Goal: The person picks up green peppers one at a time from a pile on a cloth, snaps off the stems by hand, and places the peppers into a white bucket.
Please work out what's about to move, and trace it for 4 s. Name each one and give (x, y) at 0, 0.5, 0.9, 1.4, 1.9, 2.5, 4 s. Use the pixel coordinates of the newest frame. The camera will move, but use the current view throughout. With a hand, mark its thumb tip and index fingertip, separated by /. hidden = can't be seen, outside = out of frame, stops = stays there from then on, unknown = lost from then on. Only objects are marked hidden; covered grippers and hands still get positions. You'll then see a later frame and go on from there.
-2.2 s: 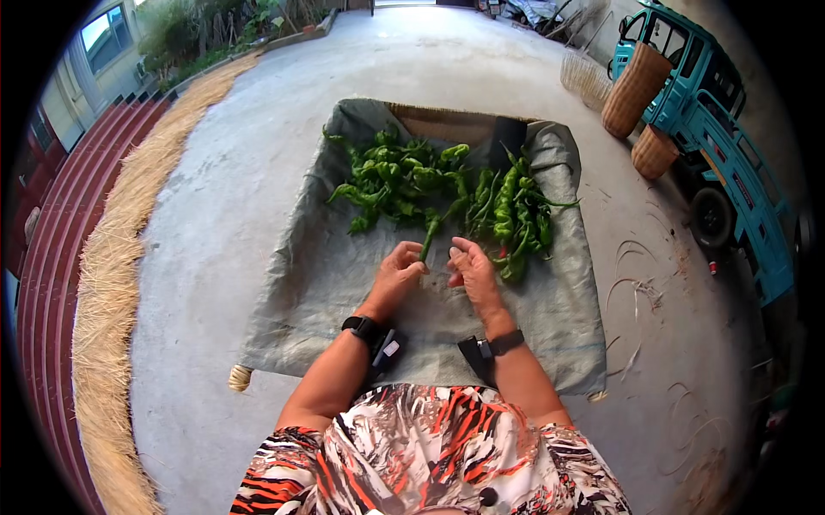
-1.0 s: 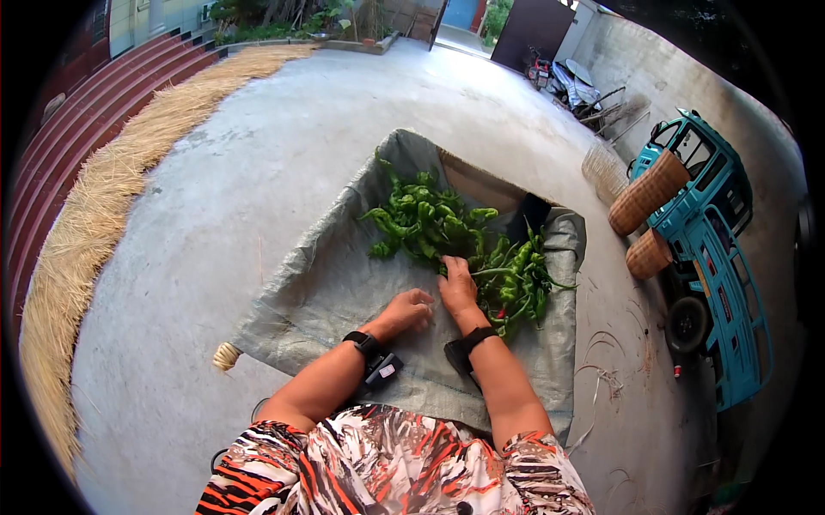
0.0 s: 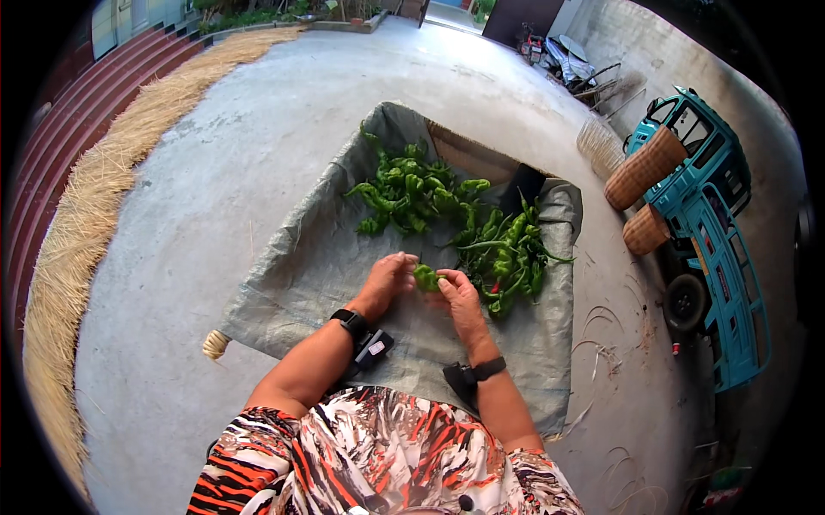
left hand: (406, 253)/(414, 258) (396, 257)/(400, 255) (428, 266)/(426, 261) (424, 261)/(427, 260) (426, 269)/(430, 263) (409, 250)/(416, 252) (403, 256)/(410, 260)
right hand: (443, 278)/(437, 270) (429, 270)/(436, 257) (437, 270)/(439, 256) (497, 236)/(494, 233) (441, 248)/(449, 218) (424, 268)/(424, 259) (413, 233)/(419, 229)

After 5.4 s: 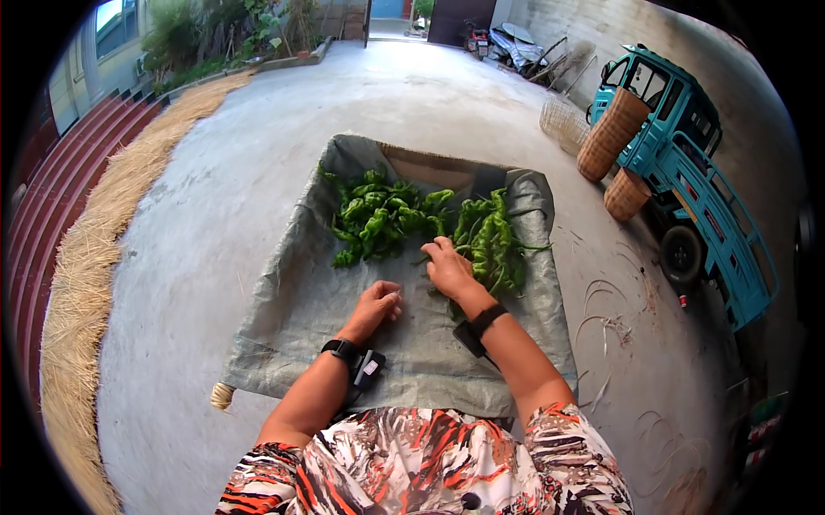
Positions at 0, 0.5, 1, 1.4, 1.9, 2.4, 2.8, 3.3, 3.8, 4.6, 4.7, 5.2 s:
wrinkled green pepper: hidden hidden hidden hidden (370, 235) (384, 253) (399, 287) (403, 298) (384, 296) hidden hidden hidden
left hand: (397, 292)/(400, 286) (399, 294)/(403, 288) (397, 283)/(403, 285) (398, 288)/(403, 286) (374, 273)/(388, 279) (362, 267)/(384, 275) (409, 294)/(409, 285) (387, 275)/(404, 279) (402, 294)/(390, 290) (394, 288)/(384, 275) (390, 284)/(379, 273) (336, 269)/(336, 274)
right hand: (431, 259)/(427, 247) (432, 268)/(427, 263) (435, 265)/(437, 270) (503, 244)/(505, 242) (373, 246)/(378, 223) (382, 278)/(389, 270) (422, 285)/(421, 286) (430, 287)/(425, 287) (431, 287)/(429, 280) (478, 264)/(462, 262) (469, 260)/(455, 259) (341, 270)/(334, 250)

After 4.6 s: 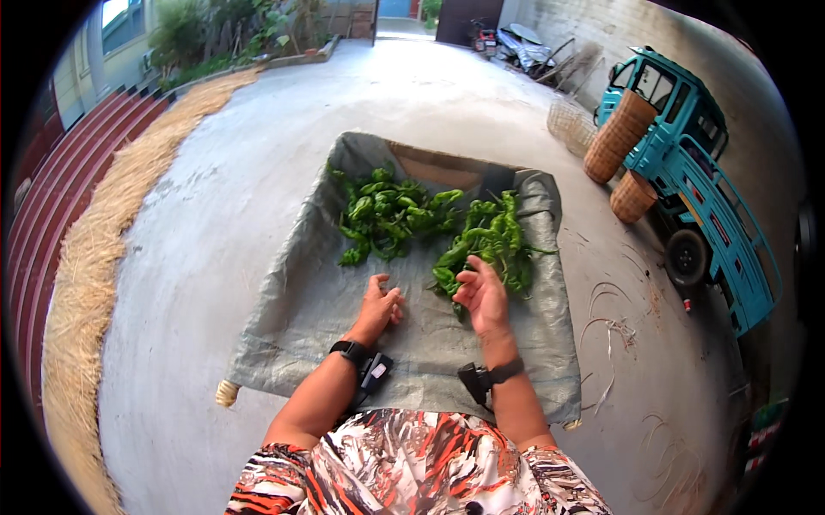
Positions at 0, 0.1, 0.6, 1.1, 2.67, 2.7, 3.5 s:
left hand: (399, 287)/(389, 274) (395, 283)/(384, 272) (340, 268)/(341, 272) (343, 267)/(345, 261) (367, 267)/(383, 275) (364, 264)/(383, 273) (377, 278)/(377, 275)
right hand: (483, 264)/(467, 262) (474, 260)/(460, 258) (345, 268)/(338, 249) (368, 258)/(371, 253) (390, 269)/(393, 260) (389, 275)/(392, 267) (460, 262)/(447, 260)

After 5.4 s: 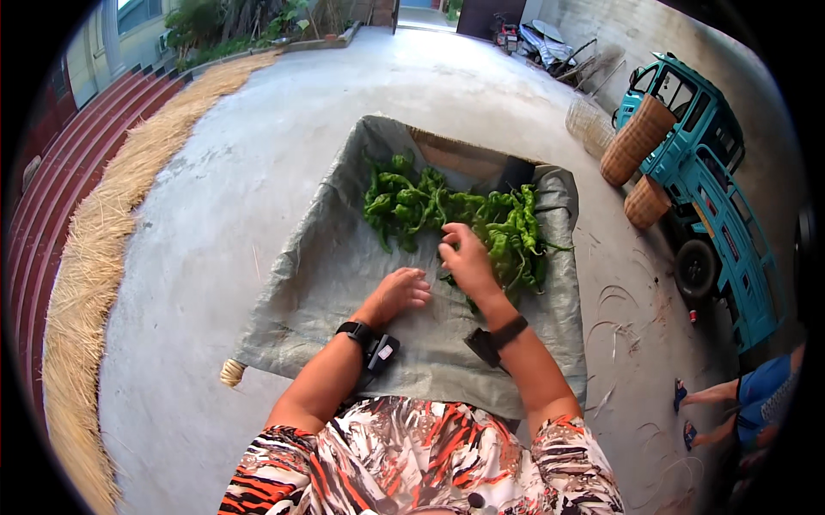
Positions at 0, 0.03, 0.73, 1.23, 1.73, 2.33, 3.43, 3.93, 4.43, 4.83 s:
black smartphone: (514, 175) (514, 175) (514, 175) (514, 175) (514, 175) hidden (596, 362) hidden hidden hidden
long green pepper: hidden hidden (408, 277) (419, 302) hidden hidden hidden hidden hidden hidden
left hand: (413, 270)/(423, 273) (411, 270)/(420, 273) (406, 264)/(416, 268) (425, 288)/(430, 284) unknown
right hand: (447, 236)/(454, 220) (433, 238)/(440, 221) (410, 299)/(410, 304) (449, 268)/(446, 264) (533, 185)/(546, 181) (498, 175)/(536, 159) (608, 335)/(614, 343) (583, 367)/(581, 372) (619, 311)/(615, 301) (457, 329)/(449, 314)

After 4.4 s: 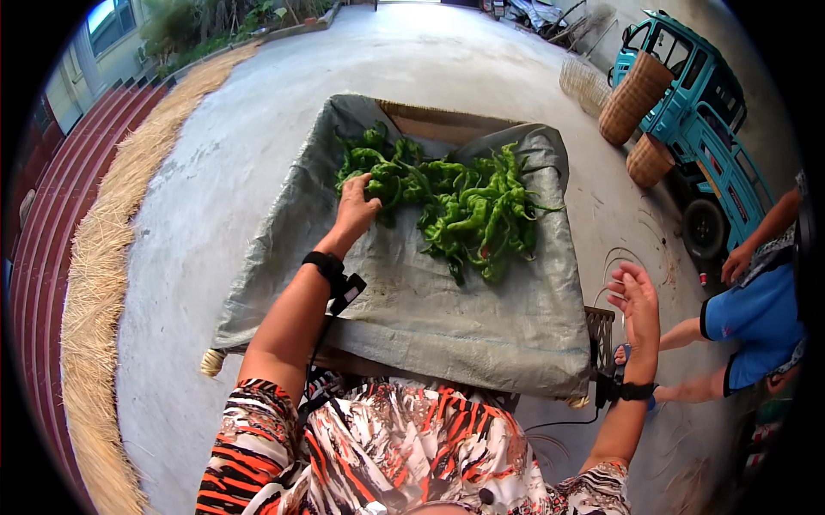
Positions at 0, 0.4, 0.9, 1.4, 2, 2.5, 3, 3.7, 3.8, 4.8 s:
large crinkled green pepper: hidden hidden (394, 218) (400, 229) (390, 227) (398, 233) (406, 263) hidden hidden hidden
plump green pepper: hidden hidden hidden hidden hidden hidden (374, 216) (377, 220) (395, 223) hidden
dark green pepper: hidden hidden (343, 228) (343, 228) (343, 228) (343, 228) (343, 228) (343, 228) (343, 228) (360, 240)
left hand: (376, 200)/(367, 174) (389, 209)/(378, 193) (392, 225)/(405, 229) (376, 230)/(388, 237) (388, 243)/(378, 235) (393, 240)/(386, 248) (361, 222)/(368, 235) (387, 234)/(386, 227) (400, 242)/(399, 227) (375, 243)/(361, 236)
right hand: (623, 277)/(619, 266) (432, 303)/(425, 287) (398, 248)/(396, 247) (430, 236)/(419, 250) (407, 253)/(407, 244) (405, 261)/(404, 260) (434, 253)/(429, 254) (498, 207)/(480, 198) (456, 221)/(443, 219) (483, 200)/(481, 187)

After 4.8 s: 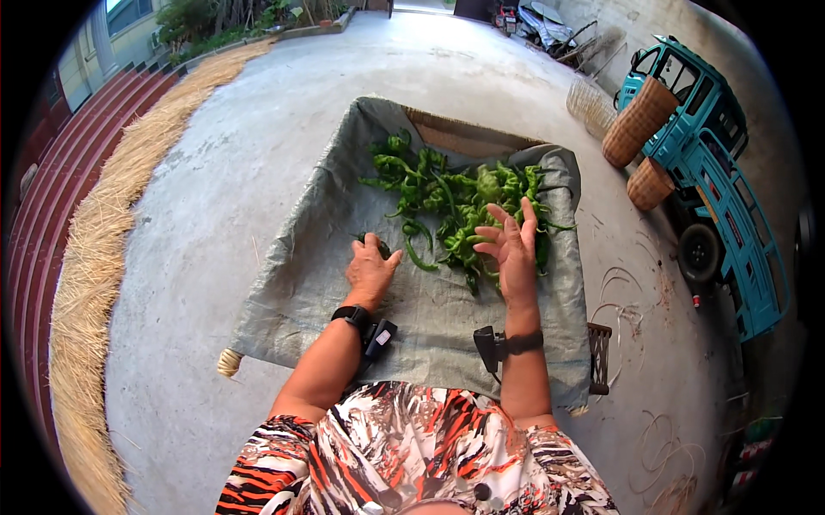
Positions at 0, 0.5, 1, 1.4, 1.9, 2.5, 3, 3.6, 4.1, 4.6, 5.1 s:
dark green pepper: (379, 246) (432, 251) (436, 280) hidden hidden hidden hidden hidden hidden hidden hidden
thin curved green pepper: hidden (422, 232) (422, 232) (422, 232) (422, 232) (422, 232) (404, 215) (409, 269) (425, 267) hidden hidden
left hand: (390, 250)/(376, 241) (406, 251)/(411, 242) (402, 253)/(404, 245) (411, 274)/(416, 261) (427, 271)/(427, 264) (391, 247)/(391, 237) (391, 254)/(396, 248) (409, 244)/(416, 250) (415, 251)/(416, 250) (397, 237)/(404, 235) (397, 239)/(402, 245)
right hand: (506, 216)/(502, 203) (453, 249)/(448, 242) (462, 255)/(459, 262) (496, 231)/(488, 222) (437, 259)/(435, 256) (460, 213)/(464, 199) (405, 236)/(405, 221) (418, 238)/(414, 249) (442, 237)/(428, 247) (506, 219)/(499, 210) (445, 244)/(447, 241)

